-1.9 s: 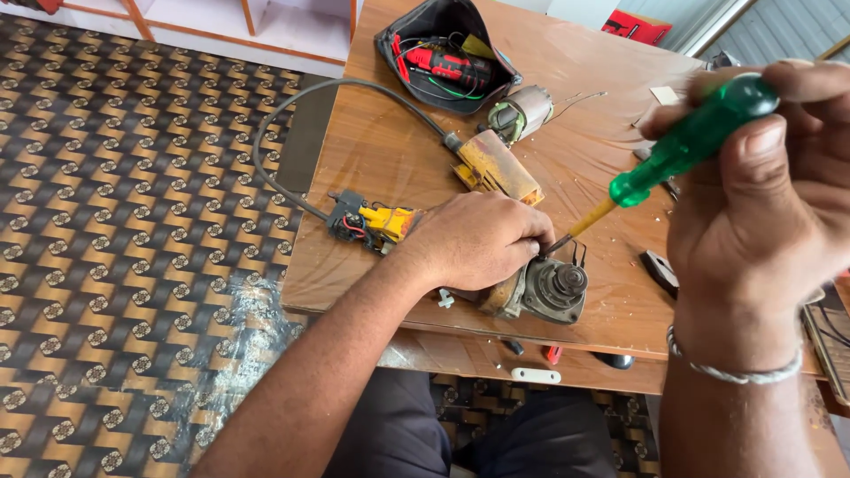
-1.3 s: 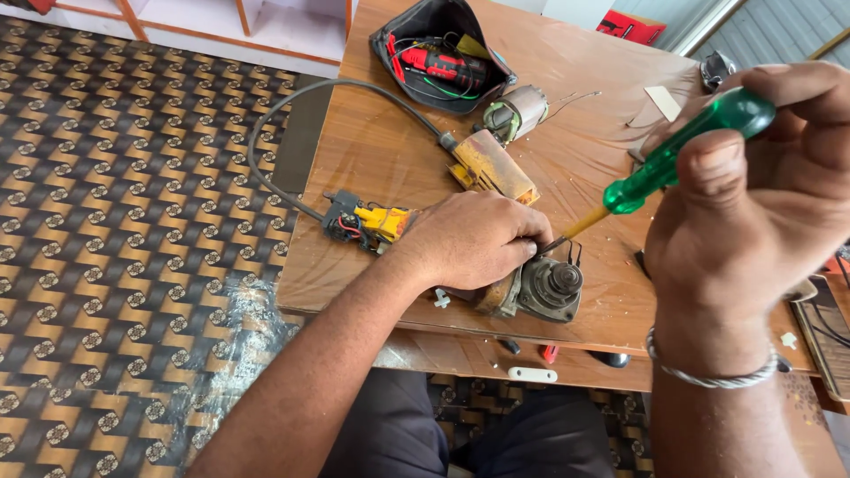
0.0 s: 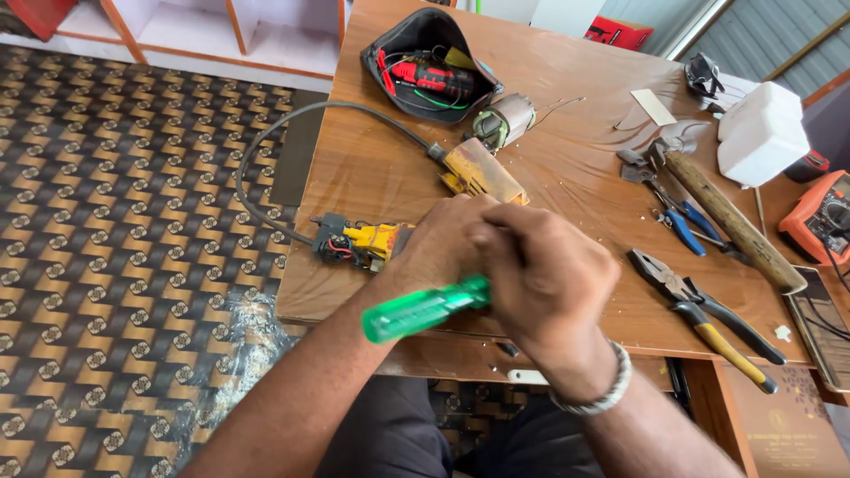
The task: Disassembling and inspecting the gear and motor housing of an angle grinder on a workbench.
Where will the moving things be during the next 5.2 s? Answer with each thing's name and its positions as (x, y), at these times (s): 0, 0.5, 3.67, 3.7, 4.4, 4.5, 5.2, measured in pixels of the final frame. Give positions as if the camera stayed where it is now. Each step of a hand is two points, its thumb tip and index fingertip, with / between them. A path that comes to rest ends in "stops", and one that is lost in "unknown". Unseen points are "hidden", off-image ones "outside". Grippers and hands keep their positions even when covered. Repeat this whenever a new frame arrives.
green-handled screwdriver: (452, 300) (721, 414) (577, 263) (577, 263) (619, 211) (698, 201) (609, 184)
red and yellow angle grinder body: (398, 246) (430, 265) (423, 282) (423, 281) (420, 279) (419, 279) (413, 278)
left hand: (517, 249)/(508, 236) (528, 253)/(524, 243) (497, 250)/(497, 249) (499, 251)/(498, 249) (498, 239)/(499, 244) (492, 238)/(504, 244) (484, 243)/(508, 247)
right hand: (482, 222)/(501, 216) (712, 333)/(657, 345) unknown

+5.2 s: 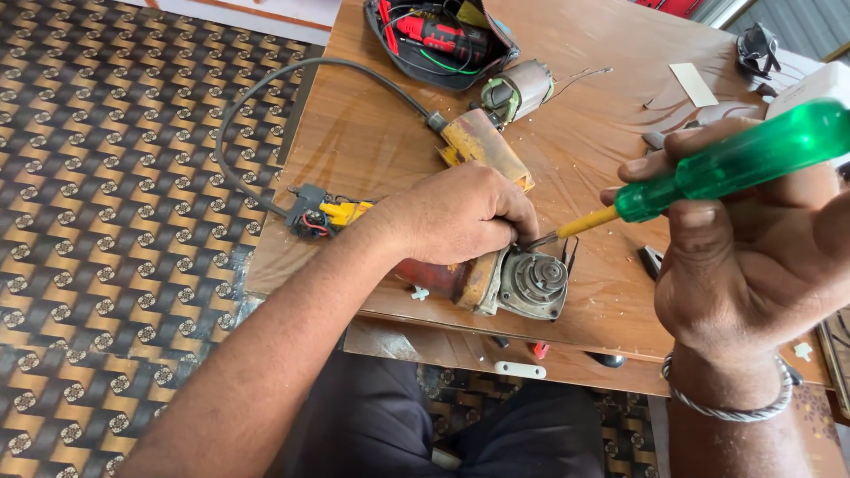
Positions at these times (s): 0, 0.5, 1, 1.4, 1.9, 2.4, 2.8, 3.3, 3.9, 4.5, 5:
green-handled screwdriver: (664, 193) (635, 167) (642, 163) (615, 165) (616, 173) (625, 170) (600, 180) (664, 161) (695, 136) outside (667, 277)
red and yellow angle grinder body: (425, 268) (425, 267) (427, 269) (424, 269) (426, 269) (425, 270) (424, 270) (424, 271) (431, 275) (430, 249) (432, 224)
left hand: (505, 235)/(531, 241) (519, 249)/(532, 240) (518, 240)/(532, 240) (502, 233)/(529, 241) (511, 235)/(531, 240) (509, 234)/(530, 240) (511, 236)/(529, 242) (515, 226)/(531, 227) (517, 252)/(525, 238) (504, 256)/(508, 233) (487, 231)/(485, 225)
right hand: (683, 188)/(743, 148) (665, 162)/(773, 60) (729, 131)/(786, 51) (659, 141)/(747, 93) (717, 115)/(762, 51) (637, 146)/(758, 50) (666, 132)/(744, 64) (748, 112)/(793, 57) (669, 135)/(776, 36) (778, 226)/outside (627, 319)/(665, 298)

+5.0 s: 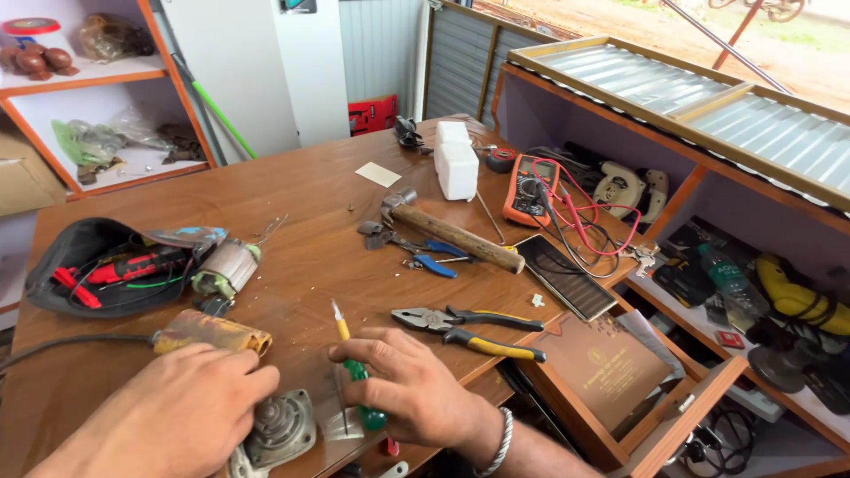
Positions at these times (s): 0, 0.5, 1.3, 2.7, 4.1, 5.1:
green-handled screwdriver: (356, 369) (370, 361) (376, 356) (357, 349) (345, 339) (345, 339)
red and yellow angle grinder body: (179, 445) (184, 443) outside outside outside (191, 473)
metal gear and spindle assembly with cover: (279, 428) (279, 428) (279, 428) outside (297, 437) (398, 363)
left hand: (242, 410)/(243, 404) (245, 401)/(238, 394) (281, 396)/(260, 398) outside/(27, 463) outside/(251, 406) outside/(244, 394)
right hand: (360, 415)/(350, 392) (379, 400)/(369, 379) (372, 389)/(377, 364) (362, 389)/(361, 365) (284, 463)/(286, 408) (432, 324)/(389, 333)

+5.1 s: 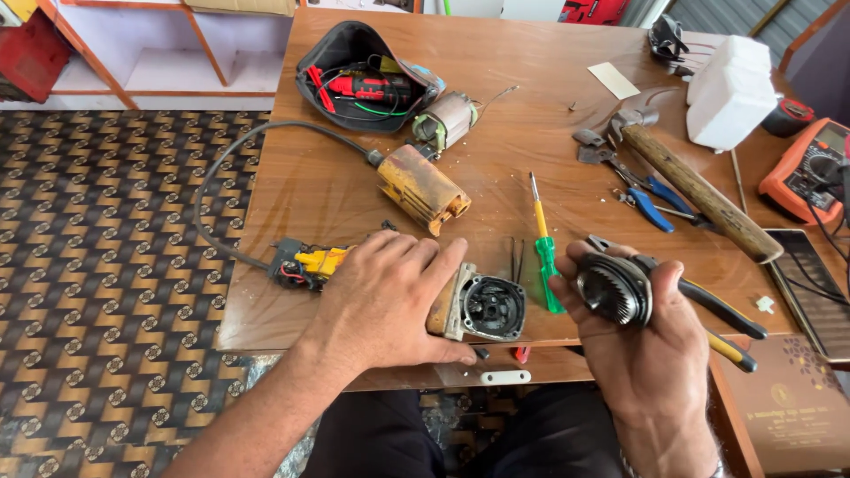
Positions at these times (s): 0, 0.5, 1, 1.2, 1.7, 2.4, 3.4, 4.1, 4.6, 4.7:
metal gear and spindle assembly with cover: (614, 288) (592, 368) (557, 401) (555, 408) (552, 426) (518, 438) (485, 415) (498, 433) (485, 442) (480, 438)
left hand: (474, 368)/(451, 246) (545, 456)/(514, 388) (568, 438)/(540, 366) (569, 444)/(537, 375) (543, 454)/(505, 369) (490, 448)/(514, 376) (493, 443)/(496, 393) (475, 446)/(490, 390) (421, 442)/(485, 390) (415, 439)/(486, 388)
right hand: (684, 266)/(616, 253) (637, 336)/(572, 333) (587, 381)/(535, 380) (591, 378)/(536, 377) (599, 386)/(536, 385) (560, 419)/(519, 401) (538, 363)/(565, 326) (501, 470)/(512, 390) outside/(534, 400) outside/(550, 414)

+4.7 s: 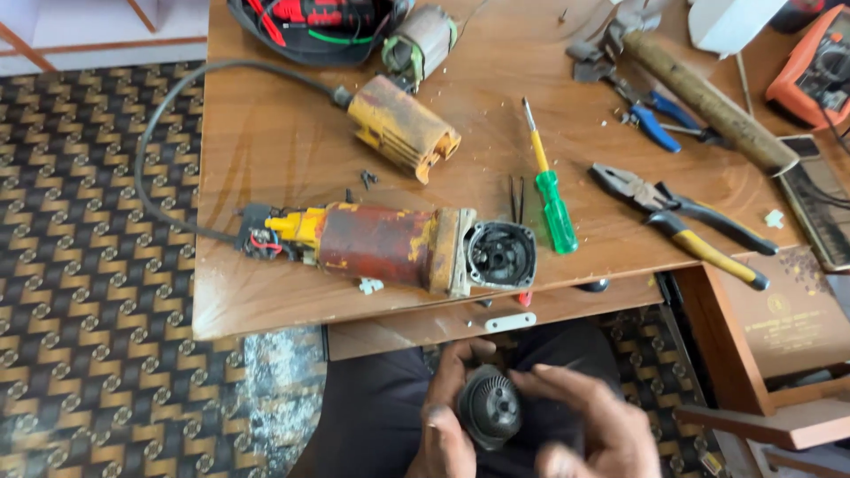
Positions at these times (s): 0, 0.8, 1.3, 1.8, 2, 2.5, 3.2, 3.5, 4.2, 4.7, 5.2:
metal gear and spindle assembly with cover: (490, 406) (519, 390) (523, 397) (522, 401) (522, 400) (516, 404) (513, 405) (522, 398) (532, 395) (534, 386) (538, 401)
left hand: (424, 421)/(491, 352) (518, 421)/(506, 346) (547, 442)/(507, 354) (551, 457)/(506, 361) (549, 454)/(506, 361) (543, 453)/(507, 363) (500, 390)/(493, 358) (495, 371)/(495, 371) (499, 370)/(509, 373) (492, 361)/(510, 369) (515, 400)/(518, 391)
right hand: (556, 444)/(559, 372) (525, 435)/(536, 347) (541, 438)/(543, 346) (550, 434)/(545, 341) (547, 438)/(546, 345) (540, 449)/(548, 353) (521, 450)/(526, 368) (520, 438)/(528, 360) (537, 432)/(537, 351) (539, 423)/(547, 342) (544, 431)/(556, 351)

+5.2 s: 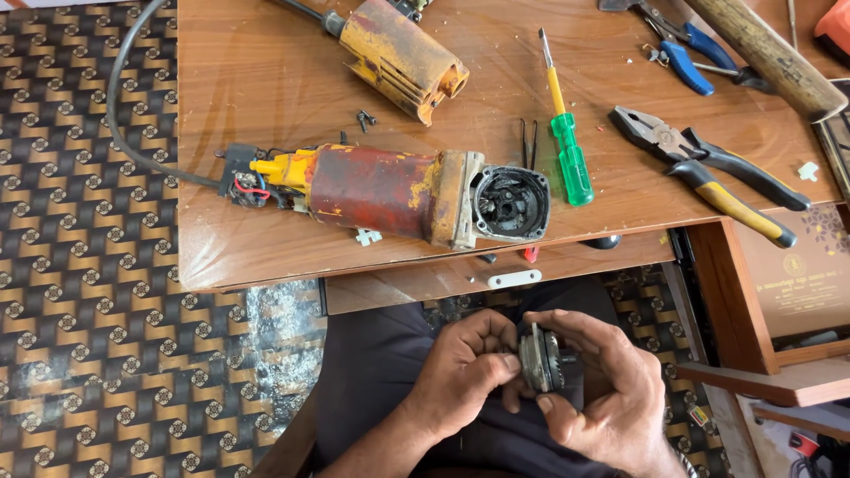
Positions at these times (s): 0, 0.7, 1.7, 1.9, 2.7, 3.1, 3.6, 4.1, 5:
metal gear and spindle assembly with cover: (539, 361) (526, 362) (525, 364) (528, 367) (535, 364) (526, 348) (521, 344) (519, 345) (511, 344)
left hand: (515, 359)/(519, 351) (497, 359)/(504, 343) (498, 375)/(500, 351) (503, 379)/(503, 355) (501, 358)/(511, 334) (529, 384)/(520, 307) (540, 384)/(512, 306) (534, 381)/(511, 305) (524, 381)/(499, 298)
right hand: (545, 392)/(562, 310) (542, 400)/(552, 322) (557, 406)/(570, 299) (555, 411)/(571, 297) (543, 403)/(560, 298) (530, 385)/(535, 292) (533, 386)/(547, 294) (531, 388)/(548, 301) (521, 388)/(548, 303)

